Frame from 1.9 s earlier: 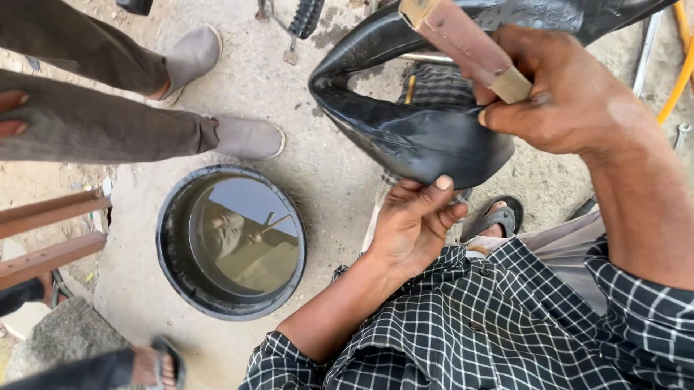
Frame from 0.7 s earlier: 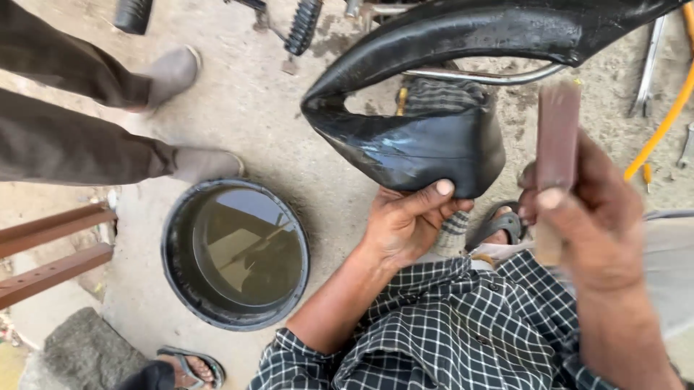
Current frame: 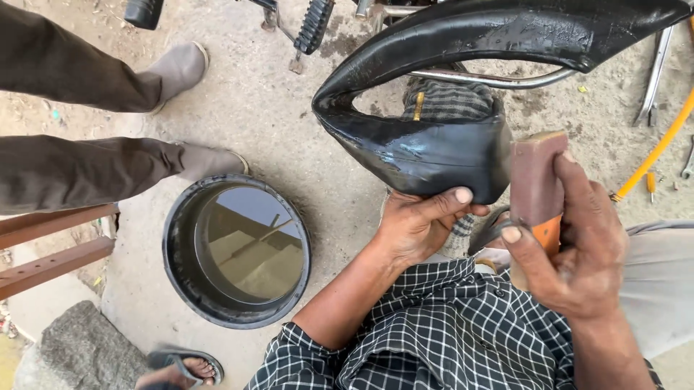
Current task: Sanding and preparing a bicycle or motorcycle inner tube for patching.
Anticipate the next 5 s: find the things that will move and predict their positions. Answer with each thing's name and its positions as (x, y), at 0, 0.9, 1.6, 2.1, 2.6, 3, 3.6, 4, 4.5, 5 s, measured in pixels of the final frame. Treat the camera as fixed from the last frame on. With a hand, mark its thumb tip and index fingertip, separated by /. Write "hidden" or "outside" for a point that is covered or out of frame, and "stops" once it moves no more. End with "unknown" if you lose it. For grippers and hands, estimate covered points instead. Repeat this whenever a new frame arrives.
black rubber inner tube: (428, 149) (426, 156) (413, 156) (428, 155) (404, 149) (412, 159) (424, 155) (425, 151) (414, 162) (402, 162)
wooden sandpaper block: (537, 206) (566, 128) (499, 133) (623, 143) (489, 145) (505, 135) (568, 176) (570, 167) (511, 178) (473, 135)
left hand: (463, 193)/(467, 168) (478, 205)/(481, 188) (471, 203)/(473, 185) (467, 194)/(460, 161) (475, 200)/(469, 179) (473, 204)/(469, 177) (473, 202)/(469, 182) (475, 201)/(476, 184) stops
right hand: (512, 227)/(568, 160) (524, 190)/(577, 136) (513, 189)/(538, 131) (563, 182)/(596, 122) (501, 184)/(502, 148) (519, 182)/(529, 147) (534, 205)/(538, 167) (536, 197)/(542, 153) (503, 205)/(501, 168) (496, 182)/(499, 147)

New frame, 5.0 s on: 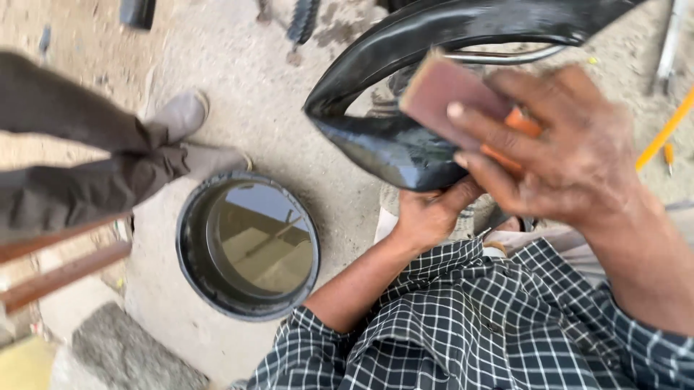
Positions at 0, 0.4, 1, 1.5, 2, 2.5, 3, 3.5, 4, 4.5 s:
black rubber inner tube: (399, 146) (408, 143) (424, 124) (413, 137) (420, 139) (417, 138) (425, 138) (420, 141) (410, 149) (412, 148)
wooden sandpaper block: (468, 113) (489, 84) (541, 170) (518, 162) (517, 93) (570, 91) (574, 140) (542, 162) (501, 131) (523, 100)
left hand: (477, 184)/(479, 165) (476, 184)/(473, 157) (467, 174)/(461, 143) (467, 174)/(465, 148) (471, 176)/(469, 153) (471, 178)/(469, 151) (474, 176)/(469, 147) (478, 178)/(478, 159) (483, 183)/(485, 171) (482, 183)/(483, 164)
right hand: (494, 160)/(495, 123) (506, 147)/(525, 101) (513, 195)/(537, 152) (498, 176)/(518, 136) (516, 145)/(542, 104) (533, 156)/(561, 114) (537, 179)/(544, 138) (537, 175)/(529, 147) (510, 169)/(499, 143) (525, 161)/(517, 127)

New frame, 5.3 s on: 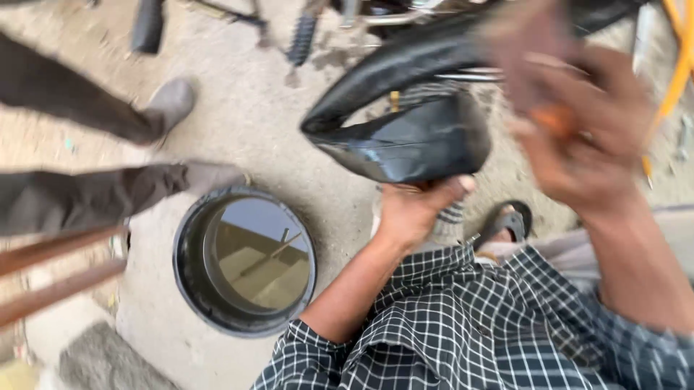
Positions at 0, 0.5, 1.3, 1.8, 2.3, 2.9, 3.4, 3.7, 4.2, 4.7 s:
black rubber inner tube: (407, 141) (404, 141) (402, 145) (399, 141) (413, 140) (403, 150) (401, 148) (400, 152) (400, 154) (413, 149)
wooden sandpaper block: (537, 70) (495, 141) (498, 121) (539, 77) (526, 150) (479, 97) (498, 79) (472, 99) (462, 97) (534, 113)
left hand: (466, 175)/(451, 142) (459, 177)/(458, 161) (458, 177)/(456, 161) (457, 178)/(454, 155) (459, 177)/(459, 162) (461, 180)/(465, 165) (464, 179)/(464, 158) (463, 178)/(465, 160) (465, 179)/(463, 158) (461, 178)/(458, 162)
right hand: (510, 131)/(525, 85) (481, 172)/(501, 127) (493, 156)/(510, 112) (506, 131)/(532, 91) (506, 162)/(524, 130) (489, 144)/(496, 102) (498, 138)/(510, 100) (483, 147)/(476, 112) (498, 144)/(495, 105) (508, 155)/(502, 118)

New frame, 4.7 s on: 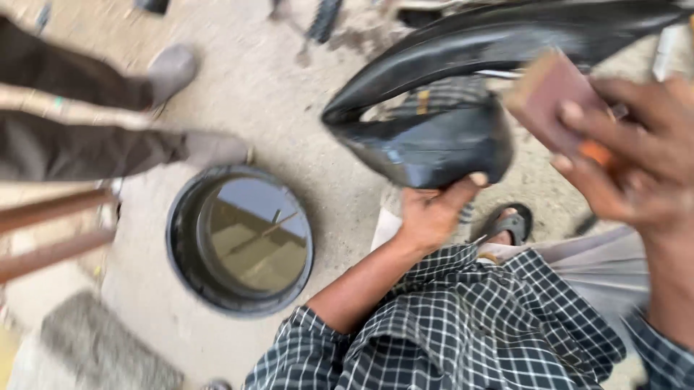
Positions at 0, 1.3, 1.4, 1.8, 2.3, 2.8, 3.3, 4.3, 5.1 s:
black rubber inner tube: (428, 143) (417, 142) (414, 144) (416, 145) (413, 147) (413, 151) (420, 143) stops
wooden sandpaper block: (564, 114) (518, 125) (483, 106) (534, 142) (508, 136) (476, 104) (552, 92) (517, 146) (521, 128)
left hand: (476, 176)/(474, 159) (475, 176)/(476, 157) (478, 177)/(478, 157) (472, 179)/(461, 154) (474, 178)/(473, 160) (477, 180)/(477, 163) (479, 177)/(475, 157) (479, 183)/(481, 166) (480, 181)/(481, 164)
right hand: (530, 156)/(530, 117) (508, 156)/(510, 122) (500, 148)/(506, 115) (525, 174)/(531, 139) (502, 164)/(498, 131) (500, 145)/(501, 108) (526, 150)/(530, 109) (493, 179)/(519, 136) (503, 167)/(537, 120)

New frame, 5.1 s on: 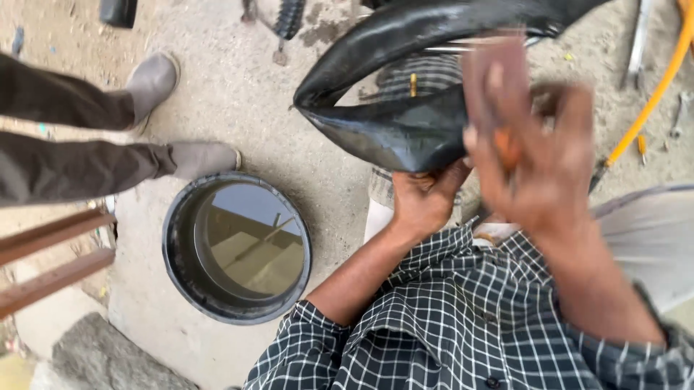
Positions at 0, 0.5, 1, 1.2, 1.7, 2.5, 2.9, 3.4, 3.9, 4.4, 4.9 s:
black rubber inner tube: (399, 130) (400, 135) (413, 125) (402, 128) (399, 118) (395, 115) (400, 114) (397, 118) (405, 117) (399, 122) (402, 128)
wooden sandpaper block: (499, 103) (551, 85) (508, 163) (522, 67) (498, 137) (492, 112) (504, 103) (541, 118) (486, 185) (506, 121) (548, 81)
left hand: (466, 162)/(464, 144) (466, 161)/(463, 141) (468, 160)/(465, 139) (464, 161)/(458, 139) (463, 159)/(455, 133) (457, 156)/(448, 130) (457, 154)/(450, 128) (454, 151)/(449, 131) (455, 152)/(450, 128) (459, 159)/(455, 141) (461, 160)/(458, 147)
right hand: (485, 145)/(513, 93) (505, 139)/(539, 84) (488, 173)/(511, 124) (502, 123)/(529, 70) (484, 160)/(505, 111) (483, 142)/(504, 91) (493, 144)/(518, 102) (506, 154)/(540, 106) (482, 191)/(506, 151) (495, 154)/(519, 111) (515, 130)/(547, 81)

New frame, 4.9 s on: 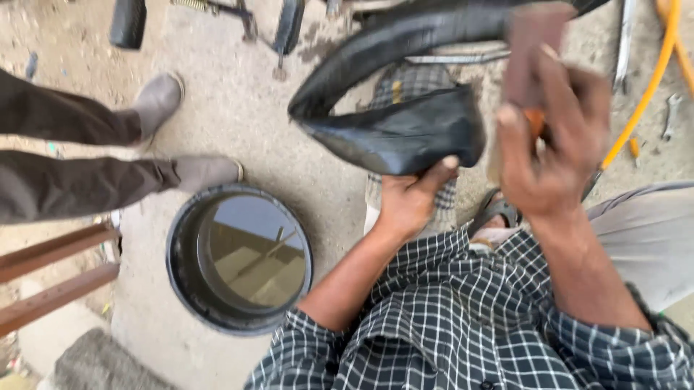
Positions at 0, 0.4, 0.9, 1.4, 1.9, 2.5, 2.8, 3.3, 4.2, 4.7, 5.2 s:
black rubber inner tube: (397, 132) (399, 137) (403, 132) (399, 137) (397, 139) (372, 133) (376, 136) (388, 137) (392, 130) (389, 130) (396, 128)
wooden sandpaper block: (531, 81) (544, 69) (529, 138) (483, 177) (495, 92) (436, 81) (442, 91) (490, 157) (491, 92) (545, 90) (502, 168)
left hand: (455, 162)/(451, 150) (459, 163)/(458, 150) (454, 162)/(452, 145) (456, 164)/(457, 151) (452, 171)/(448, 153) (398, 178)/(393, 156) (435, 188)/(411, 147) (438, 185)/(423, 148) (448, 166)/(444, 147) (445, 164)/(437, 138) (446, 166)/(440, 146)
right hand: (503, 130)/(530, 81) (501, 126)/(535, 81) (494, 157)/(527, 113) (472, 183)/(484, 144) (484, 139)/(503, 95) (458, 99)/(461, 29) (450, 133)/(457, 46) (491, 181)/(514, 114) (491, 137)/(511, 89) (507, 142)/(533, 90) (487, 163)/(501, 117)

